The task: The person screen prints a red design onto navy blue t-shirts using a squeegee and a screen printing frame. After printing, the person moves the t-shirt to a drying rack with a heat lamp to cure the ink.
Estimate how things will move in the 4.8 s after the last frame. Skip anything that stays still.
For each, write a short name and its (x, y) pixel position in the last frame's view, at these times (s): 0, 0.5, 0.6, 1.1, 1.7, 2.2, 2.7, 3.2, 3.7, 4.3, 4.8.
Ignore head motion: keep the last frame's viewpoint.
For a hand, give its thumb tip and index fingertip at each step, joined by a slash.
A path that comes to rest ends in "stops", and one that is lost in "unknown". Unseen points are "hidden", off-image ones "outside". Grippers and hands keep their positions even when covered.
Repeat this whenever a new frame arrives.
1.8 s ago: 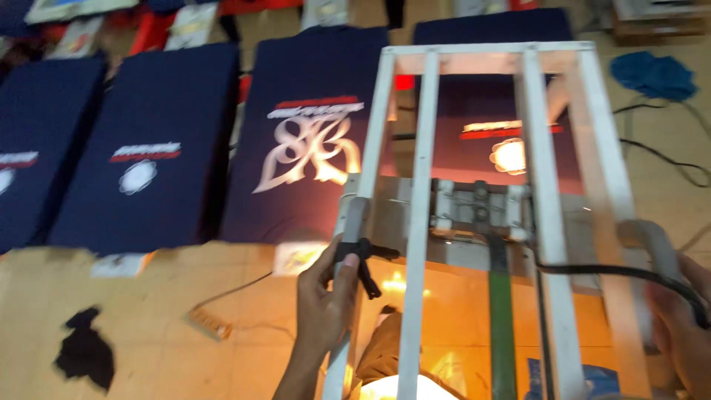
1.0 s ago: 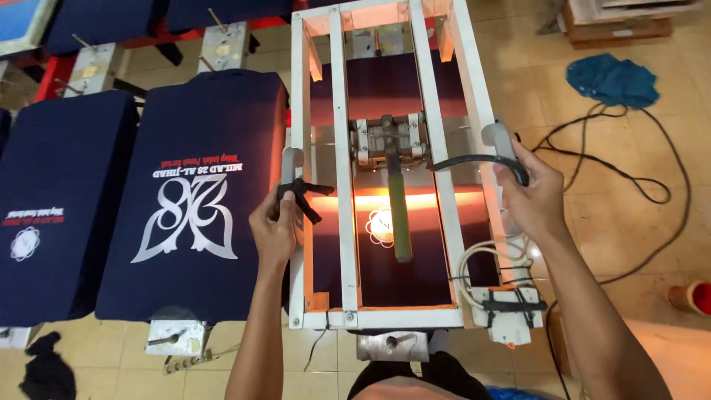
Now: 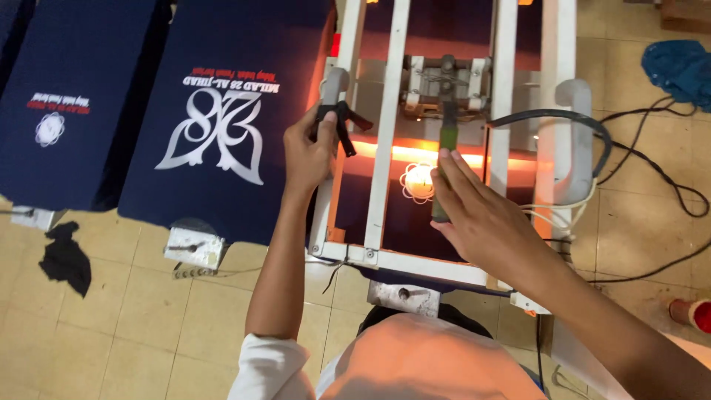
white metal heat lamp dryer: (444, 94) (430, 109) (420, 107) (342, 110) (342, 110) (342, 110) (342, 110) hidden hidden hidden hidden
left hand: (330, 114)/(340, 105) (330, 108)/(340, 108) (331, 115)/(335, 113) outside outside/(709, 20) outside outside outside outside outside outside
right hand: (434, 226)/(434, 171) (432, 250)/(425, 192) (454, 260)/(443, 210) outside outside outside outside outside outside outside outside

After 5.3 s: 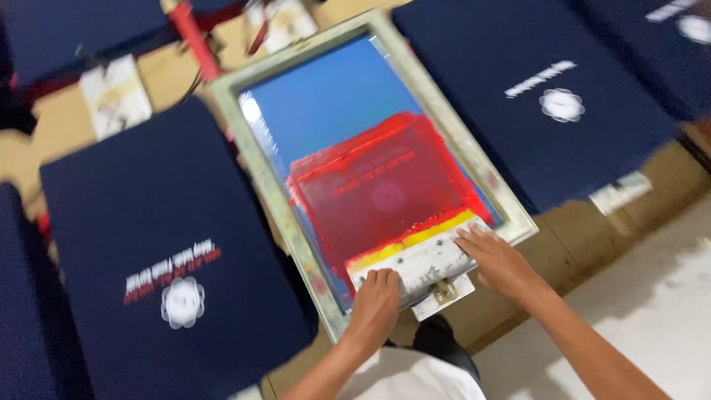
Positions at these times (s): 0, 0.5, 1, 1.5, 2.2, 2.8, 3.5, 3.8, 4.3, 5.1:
metal squeegee with yellow blade: (420, 261) (424, 210) (439, 241) (390, 163) (398, 172) (393, 161) (404, 175) (425, 213) (410, 176) (390, 136)
left hand: (385, 298)/(393, 282) (377, 245)/(376, 233) (397, 259)/(398, 254) (353, 187)/(353, 182) (361, 200)/(363, 193) (354, 187)/(356, 182) (367, 204)/(369, 197) (389, 250)/(390, 235) (374, 213)/(376, 204) (346, 172)/(353, 163)
right hand: (486, 267)/(457, 238) (468, 205)/(460, 197) (479, 242)/(456, 223) (434, 167)/(416, 153) (443, 171)/(423, 161) (428, 158)/(420, 153) (444, 179)/(433, 168) (463, 218)/(446, 213) (447, 186)/(447, 176) (433, 145)/(414, 134)

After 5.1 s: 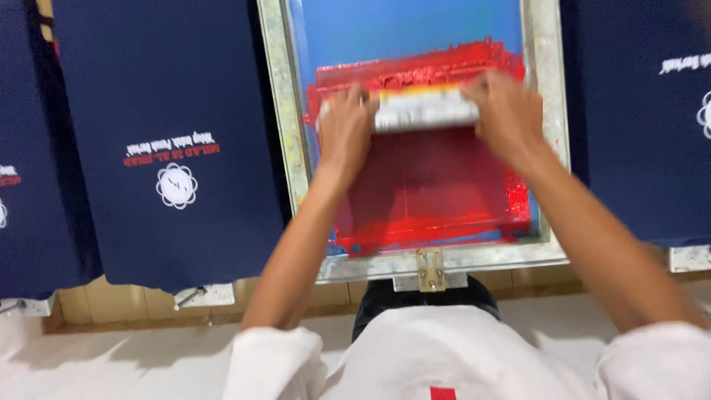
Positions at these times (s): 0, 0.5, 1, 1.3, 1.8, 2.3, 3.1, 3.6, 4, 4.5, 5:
screen printing frame with blue mesh: (413, 87) (413, 87) (413, 87) (413, 87) (413, 87) (413, 113) (463, 88) (434, 115) (436, 118) (439, 116) (428, 118)
metal squeegee with yellow blade: (420, 109) (426, 264) (416, 131) (428, 180) (434, 263) (459, 274) stops
left hand: (358, 124)/(370, 116) (359, 282)/(382, 254) (367, 139)/(375, 132) (373, 187)/(382, 178) (386, 292)/(393, 264) (293, 222)/(303, 245) (310, 231)/(328, 240) (282, 233)/(299, 245) (286, 232)/(306, 250) (286, 224)/(303, 244) (298, 226)/(313, 243)
right hand: (487, 125)/(468, 102) (496, 280)/(465, 246) (469, 131)/(462, 125) (493, 184)/(477, 164) (488, 288)/(474, 243) (567, 201)/(569, 192) (677, 166)/(651, 181) unknown

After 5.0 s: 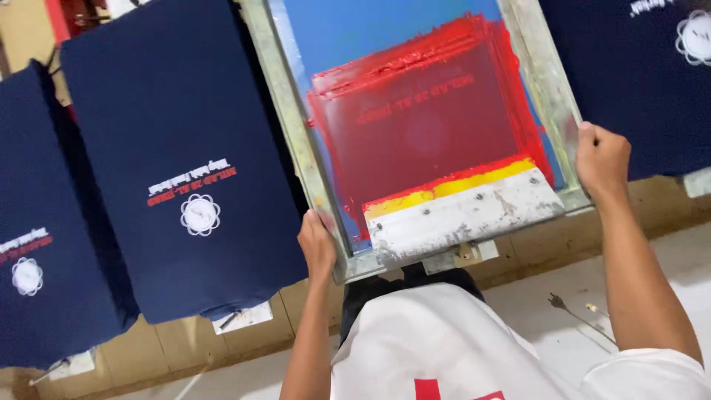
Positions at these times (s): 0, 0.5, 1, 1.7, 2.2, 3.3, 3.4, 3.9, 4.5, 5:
left hand: (308, 214)/(325, 229) (308, 212)/(323, 229) (311, 213)/(324, 230) (226, 281)/(235, 279) outside/(199, 398) outside outside outside outside outside
right hand: (587, 127)/(592, 156) (589, 125)/(590, 153) (590, 124)/(596, 153) (412, 146)/(405, 130) (243, 312)/(236, 310) outside outside outside outside outside

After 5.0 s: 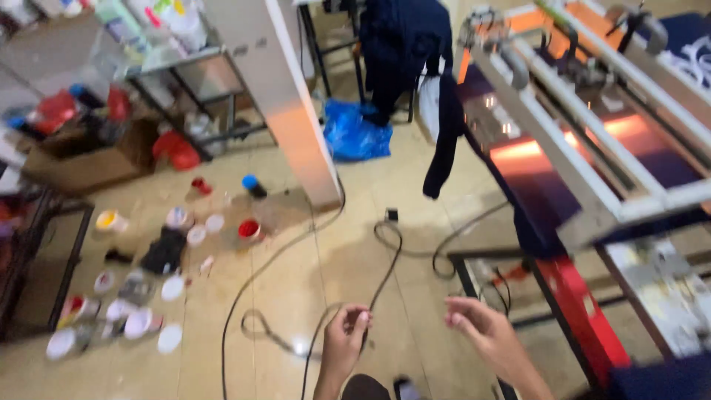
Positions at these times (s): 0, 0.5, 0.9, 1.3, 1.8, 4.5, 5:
white metal heat lamp dryer: (580, 89) (580, 89) (580, 89) (575, 101) (560, 120) outside outside
left hand: (365, 314)/(369, 312) (373, 136)/(377, 137) outside outside (634, 38)/(617, 40) outside outside
right hand: (454, 317)/(443, 304) (415, 148)/(414, 143) (480, 78)/(495, 80) (501, 69)/(503, 75) (493, 72)/(498, 84) unknown

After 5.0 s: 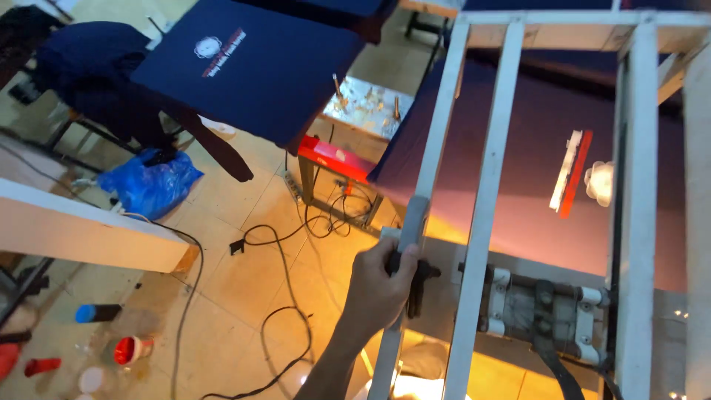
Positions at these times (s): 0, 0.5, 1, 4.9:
white metal heat lamp dryer: (542, 306) (642, 201) (707, 157) (646, 146)
left hand: (416, 248)/(399, 277) (512, 234)/(523, 262) (621, 247)/(644, 276) (630, 249)/(642, 215)

